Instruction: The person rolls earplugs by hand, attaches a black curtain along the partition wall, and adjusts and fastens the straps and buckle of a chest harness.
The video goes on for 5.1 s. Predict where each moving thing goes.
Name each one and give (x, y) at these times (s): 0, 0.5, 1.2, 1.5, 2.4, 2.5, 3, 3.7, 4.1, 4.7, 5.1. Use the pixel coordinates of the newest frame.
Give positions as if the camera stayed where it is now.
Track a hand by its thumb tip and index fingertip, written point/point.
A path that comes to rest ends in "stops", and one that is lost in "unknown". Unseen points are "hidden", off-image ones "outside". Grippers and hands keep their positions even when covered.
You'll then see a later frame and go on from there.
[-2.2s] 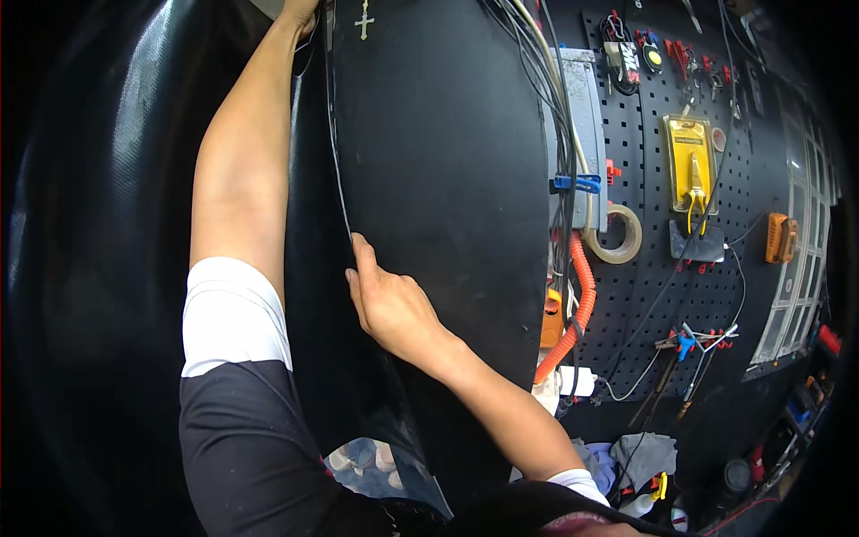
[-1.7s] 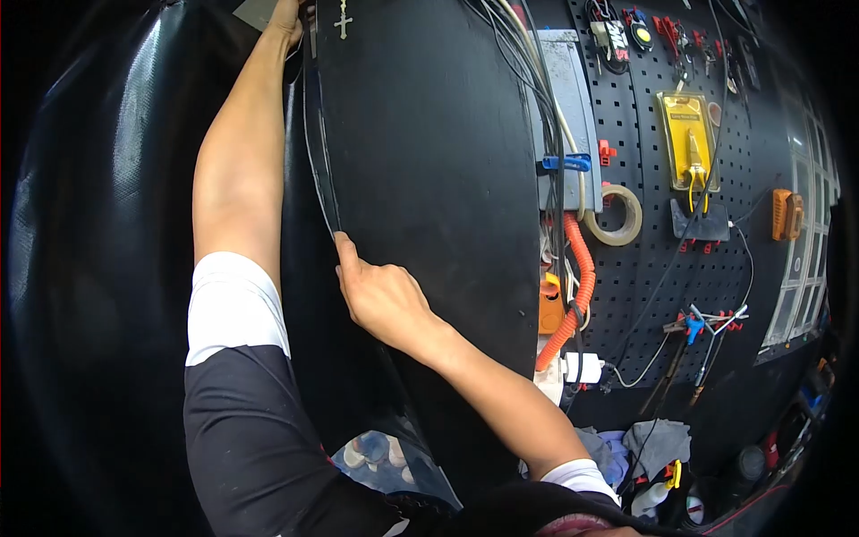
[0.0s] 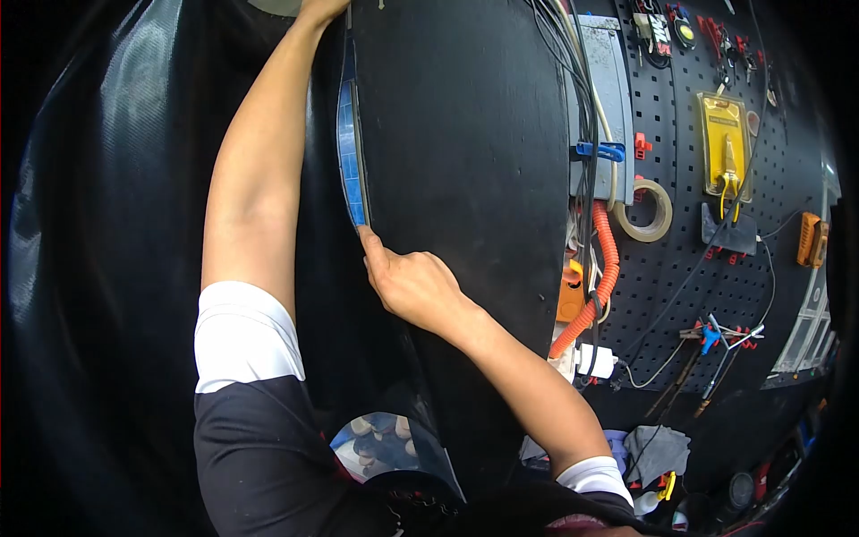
black curtain with clear window: (168, 242) (167, 237) (165, 246) (168, 241) (188, 206) (180, 213) (121, 291) hidden hidden (133, 425) (169, 416)
right hand: (380, 263)/(371, 223) (377, 261)/(368, 226) (389, 267)/(394, 228) (395, 260)/(402, 223) stops

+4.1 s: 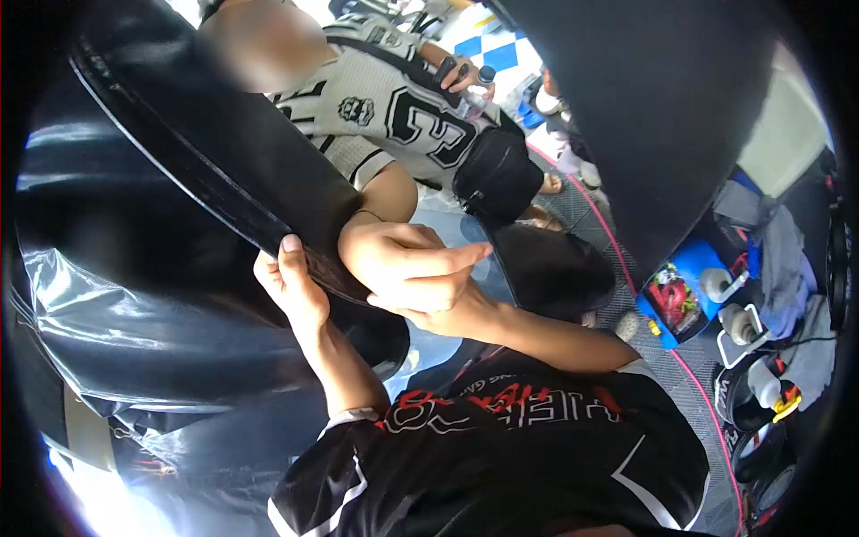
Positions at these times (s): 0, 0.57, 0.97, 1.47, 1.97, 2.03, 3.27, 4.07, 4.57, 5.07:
black curtain with clear window: (174, 282) (248, 197) (267, 168) (265, 409) (208, 403) (208, 403) (208, 403) (194, 323) (361, 81) (400, 27)
left hand: (288, 230)/(300, 213) (306, 202)/(339, 211) (316, 298)/(337, 310) (389, 467)/(411, 470) (410, 473)/(429, 478) (417, 471)/(437, 475) (386, 483)/(404, 482) (355, 385)/(371, 373) (532, 163)/(539, 157) (591, 198)/(588, 184)
right hand: (398, 263)/(390, 250) (466, 286)/(472, 276) (438, 363)/(451, 364) (451, 438)/(466, 438) (458, 456)/(472, 462) (462, 454)/(476, 458) (423, 474)/(440, 479) (421, 449)/(441, 452) (476, 433)/(492, 439) (519, 433)/(531, 433)

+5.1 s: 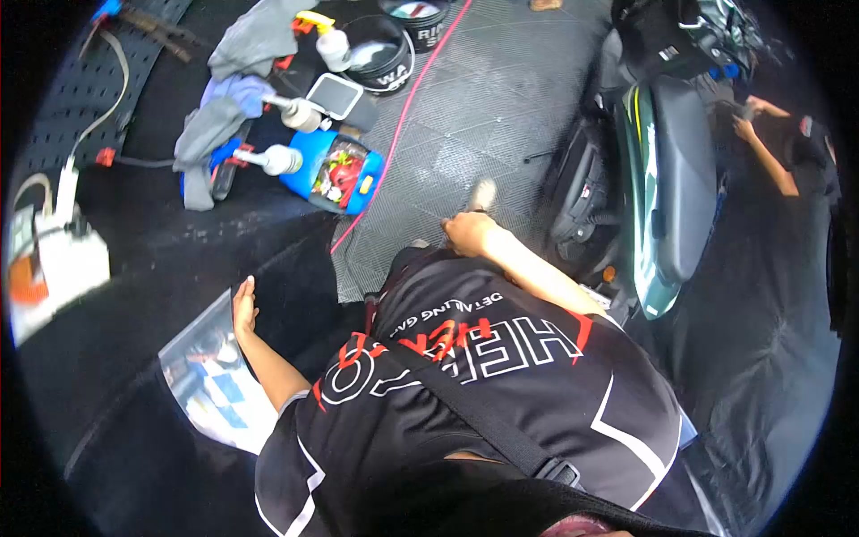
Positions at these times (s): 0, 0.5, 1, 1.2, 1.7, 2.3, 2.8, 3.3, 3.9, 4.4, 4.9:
black curtain with clear window: (154, 430) (176, 498) (180, 477) stops
black power cable: hidden hidden hidden hidden hidden (306, 106) (368, 113) (363, 106) (359, 97) (375, 77) (353, 103)
left hand: (252, 275)/(253, 280) (278, 235)/(273, 232) (132, 267)/(122, 255) (134, 277)/(124, 264) (135, 272)/(123, 256) (138, 294)/(128, 278) (139, 295)/(130, 279) (141, 296)/(136, 286) (135, 264)/(128, 257) (136, 268)/(130, 262) (136, 267)/(131, 263)
right hand: (458, 237)/(457, 225) (479, 136)/(478, 126) (428, 87)/(428, 80) (405, 121)/(405, 114) (412, 112)/(411, 107) (325, 119)/(324, 113) (411, 129)/(418, 130) (417, 115)/(422, 115) (433, 100)/(433, 101) (445, 75)/(442, 71) (430, 117)/(430, 115)

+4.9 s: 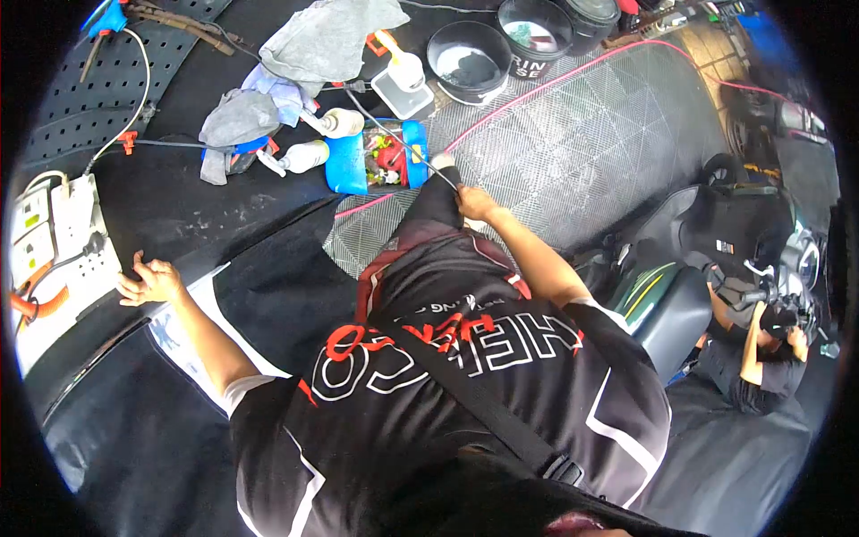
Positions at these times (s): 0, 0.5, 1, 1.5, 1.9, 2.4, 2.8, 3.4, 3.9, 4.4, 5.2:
black power cable: (396, 138) (399, 139) (390, 146) (391, 148) (383, 151) (387, 155) (379, 151) (288, 135) (192, 190) (203, 97) hidden
left hand: (145, 256)/(142, 247) (144, 255)/(142, 245) (144, 254)/(142, 247) (144, 254)/(143, 245) (146, 251)/(144, 244) (146, 252)/(144, 246) (146, 251)/(144, 246) (150, 255)/(146, 243) (153, 257)/(152, 245) (161, 257)/(158, 244) (361, 146)/(364, 138)
right hand: (456, 195)/(460, 189) (471, 182)/(472, 175) (460, 190)/(462, 183) (458, 185)/(462, 180) (452, 193)/(459, 189) (452, 193)/(456, 189) (443, 195)/(449, 191) (403, 224)/(410, 216) (262, 201)/(271, 203) (304, 200)/(321, 200) (507, 229)/(507, 234)

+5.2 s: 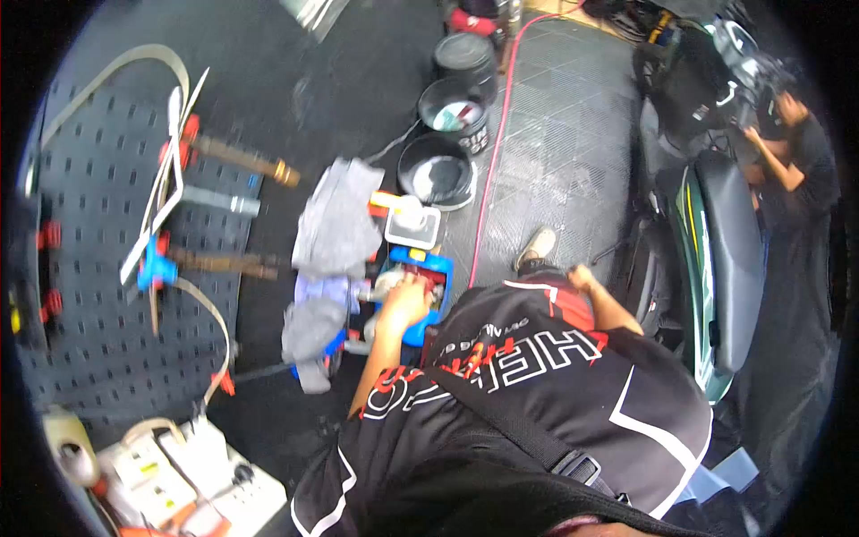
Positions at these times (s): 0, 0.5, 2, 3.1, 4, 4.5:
left hand: (426, 288)/(423, 281) (481, 206)/(473, 215) (546, 10)/(548, 18) outside unknown
right hand: (566, 267)/(569, 270) (594, 212)/(594, 219) unknown

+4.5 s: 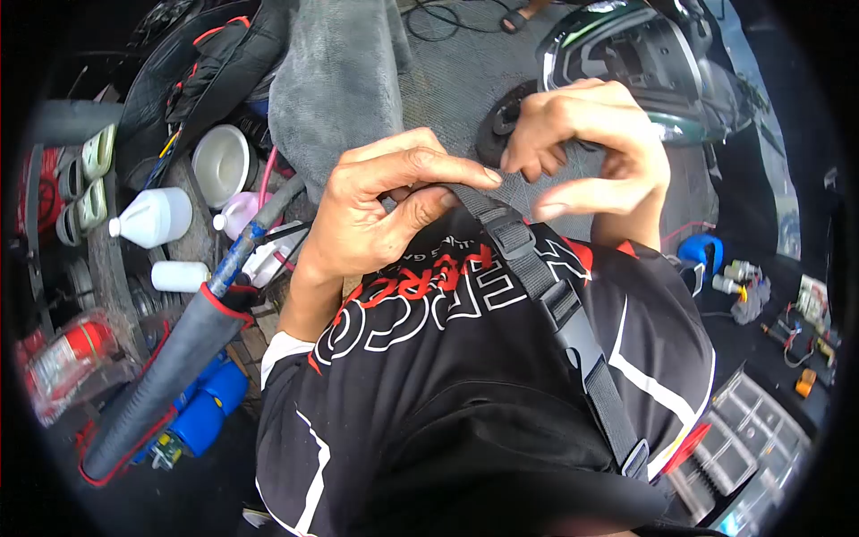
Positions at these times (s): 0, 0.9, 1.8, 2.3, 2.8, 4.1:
left hand: (468, 204)/(476, 174) (524, 327)/(547, 321) (645, 434)/(648, 432) (678, 415)/(691, 416) (700, 401)/(711, 416) (682, 382)/(692, 377)
right hand: (536, 219)/(518, 164) (590, 376)/(589, 350) (646, 458)/(660, 456) (685, 446)/(690, 445) (711, 454)/(718, 453) (701, 429)/(706, 434)

